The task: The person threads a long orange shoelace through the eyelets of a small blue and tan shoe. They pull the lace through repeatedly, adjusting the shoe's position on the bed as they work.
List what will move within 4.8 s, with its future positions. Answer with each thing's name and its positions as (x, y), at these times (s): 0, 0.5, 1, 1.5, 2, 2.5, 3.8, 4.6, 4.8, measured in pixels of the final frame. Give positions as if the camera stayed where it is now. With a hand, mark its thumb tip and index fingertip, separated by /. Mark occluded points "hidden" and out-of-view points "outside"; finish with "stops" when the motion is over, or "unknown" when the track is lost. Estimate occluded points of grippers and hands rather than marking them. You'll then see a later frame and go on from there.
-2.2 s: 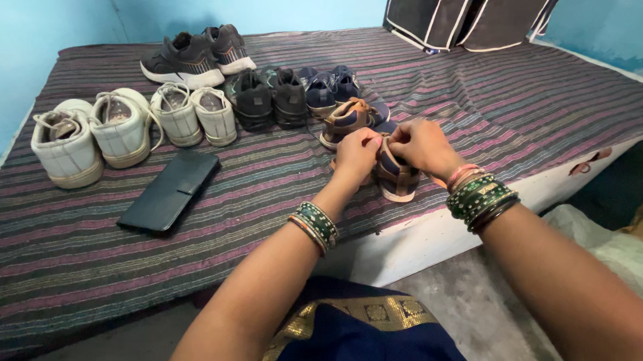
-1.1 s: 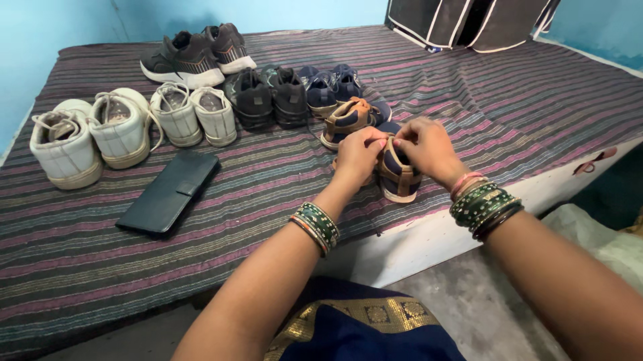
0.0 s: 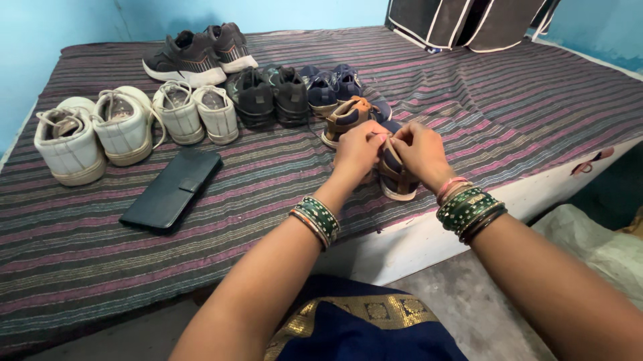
orange shoelace: (389, 138) (378, 141) (326, 136) (340, 157) (368, 151) (374, 156) (329, 122) (322, 161) (325, 163)
left hand: (383, 137)/(385, 136) (363, 135)/(360, 133) (230, 127)/(224, 122) (300, 120)/(297, 110) (363, 155)/(366, 162) (369, 158)/(372, 157) (219, 73)/(225, 73) (417, 125)/(421, 122) (416, 129)/(418, 132)
right hand: (394, 140)/(400, 139) (396, 148)/(395, 138) (409, 149)/(404, 137) (407, 151)/(409, 137) (410, 149)/(409, 135) (409, 152)/(410, 139) (413, 153)/(419, 139) (428, 146)/(424, 147) (427, 146)/(426, 146)

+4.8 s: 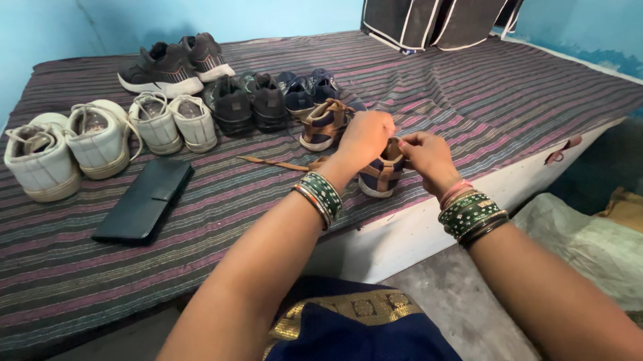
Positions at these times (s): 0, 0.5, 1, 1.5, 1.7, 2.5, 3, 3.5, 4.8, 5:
orange shoelace: (301, 165) (306, 166) (308, 167) (309, 166) (310, 166) (310, 166) (311, 165) (314, 167) (316, 166) (335, 159)
left hand: (388, 128)/(390, 130) (390, 145)/(391, 142) (392, 145)/(391, 142) (392, 136)/(390, 136) (391, 145)/(391, 142) (391, 137)/(390, 137) (391, 139)/(390, 134) (390, 141)/(391, 135) (404, 145)/(400, 136) (400, 144)/(393, 136)
right hand: (401, 144)/(400, 143) (402, 144)/(400, 141) (401, 147)/(398, 142) (408, 146)/(399, 138) (406, 144)/(399, 139) (402, 137)/(400, 138) (402, 138)/(402, 138) (403, 147)/(399, 141) (415, 143)/(413, 143) (430, 153)/(419, 155)

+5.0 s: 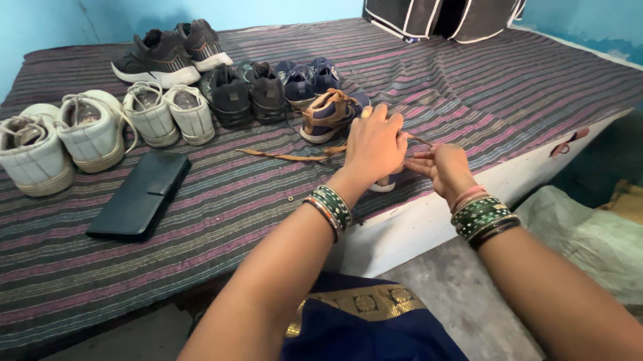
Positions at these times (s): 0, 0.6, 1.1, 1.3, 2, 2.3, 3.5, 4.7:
orange shoelace: (337, 151) (431, 154) (407, 131) (422, 126) (372, 130) (372, 127) (425, 64) (397, 114)
left hand: (405, 136)/(398, 128) (401, 134)/(392, 128) (397, 136)/(388, 129) (398, 137)/(390, 129) (344, 129)/(344, 133) (324, 119)/(319, 129) (400, 82)/(405, 77) (388, 91)/(399, 85)
right hand: (435, 146)/(424, 148) (498, 120)/(521, 102) (418, 125)/(419, 128) (466, 112)/(461, 116) (403, 129)/(405, 130) (409, 124)/(414, 132) outside/(439, 12) (415, 90)/(419, 77)

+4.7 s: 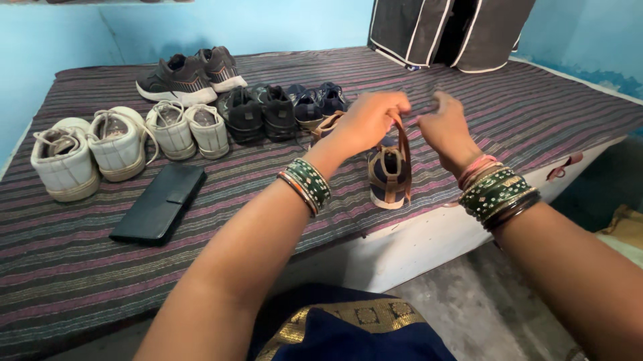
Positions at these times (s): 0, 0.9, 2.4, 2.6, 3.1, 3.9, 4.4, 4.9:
small blue and tan shoe: (388, 174) (388, 174) (388, 174) (388, 174) (379, 183) (382, 187) stops
orange shoelace: (401, 135) (392, 131) (390, 145) (391, 152) (378, 154) (393, 157) (390, 159) (398, 163)
left hand: (392, 115)/(403, 110) (348, 113)/(346, 113) (382, 148)/(384, 145) (382, 150)/(386, 146) (369, 160)/(375, 150) (388, 150)/(389, 149) (383, 158)/(372, 144) (388, 158)/(390, 154)
right hand: (417, 115)/(420, 104) (454, 124)/(450, 117) (393, 160)/(396, 141) (392, 162)/(393, 152) (394, 171)/(388, 167) (393, 163)/(404, 148) (389, 171)/(390, 166) (391, 171)/(412, 158)

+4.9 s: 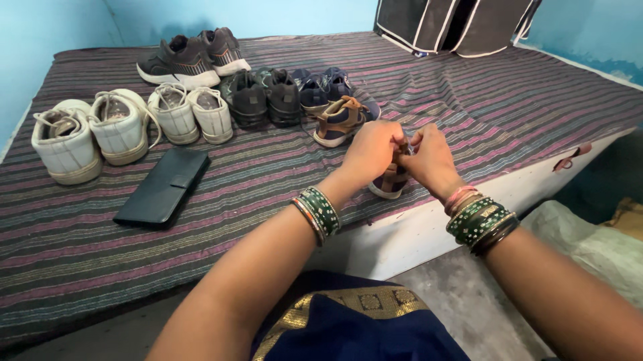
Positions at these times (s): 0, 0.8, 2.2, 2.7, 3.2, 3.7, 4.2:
small blue and tan shoe: (390, 171) (388, 164) (449, 119) stops
small blue and tan shoe: (342, 121) (342, 121) (367, 128) (365, 129) (363, 135) (360, 135) (358, 132)
orange shoelace: (403, 149) (395, 144) (458, 102) stops
orange shoelace: (353, 103) (353, 103) (369, 113) (370, 114) (371, 115) (365, 105) (338, 97)
left hand: (394, 143)/(396, 140) (386, 128)/(390, 119) (367, 123)/(355, 119) (375, 108)/(373, 104) (375, 113)/(364, 110) (364, 78)/(351, 85) (305, 63)/(305, 69)
right hand: (396, 157)/(418, 144) (386, 181)/(399, 157) (373, 125)/(384, 107) (371, 135)/(391, 100) (370, 138)/(395, 105) (371, 139)/(391, 110) (373, 139)/(388, 111)

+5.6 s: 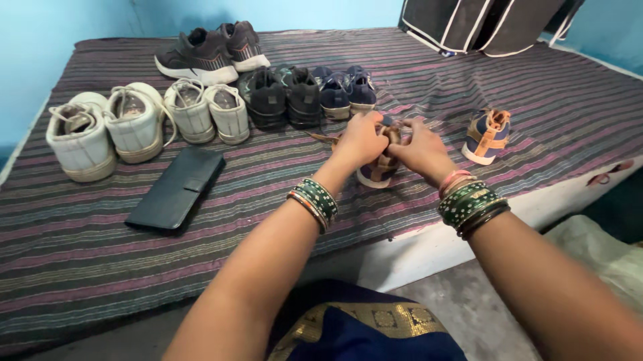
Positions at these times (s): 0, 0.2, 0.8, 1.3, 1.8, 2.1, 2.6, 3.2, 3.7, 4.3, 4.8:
orange shoelace: (388, 132) (392, 134) (389, 132) (426, 131) (420, 155) (394, 132) (390, 135) (404, 129) (387, 136) (417, 121) (390, 135)
left hand: (384, 135)/(378, 121) (374, 130)/(369, 119) (377, 136)/(373, 127) (377, 137)/(376, 129) (377, 141)/(379, 132) (377, 138)/(379, 128) (377, 132)/(377, 127) (376, 135)/(376, 131) stops
right hand: (391, 151)/(404, 125) (404, 140)/(418, 119) (401, 137)/(400, 127) (507, 106)/(497, 106) (455, 125)/(487, 95) (397, 132)/(397, 120) (400, 129)/(401, 124) (418, 115)/(418, 119) (389, 139)/(393, 126) (442, 111)/(460, 101) (399, 129)/(403, 125)

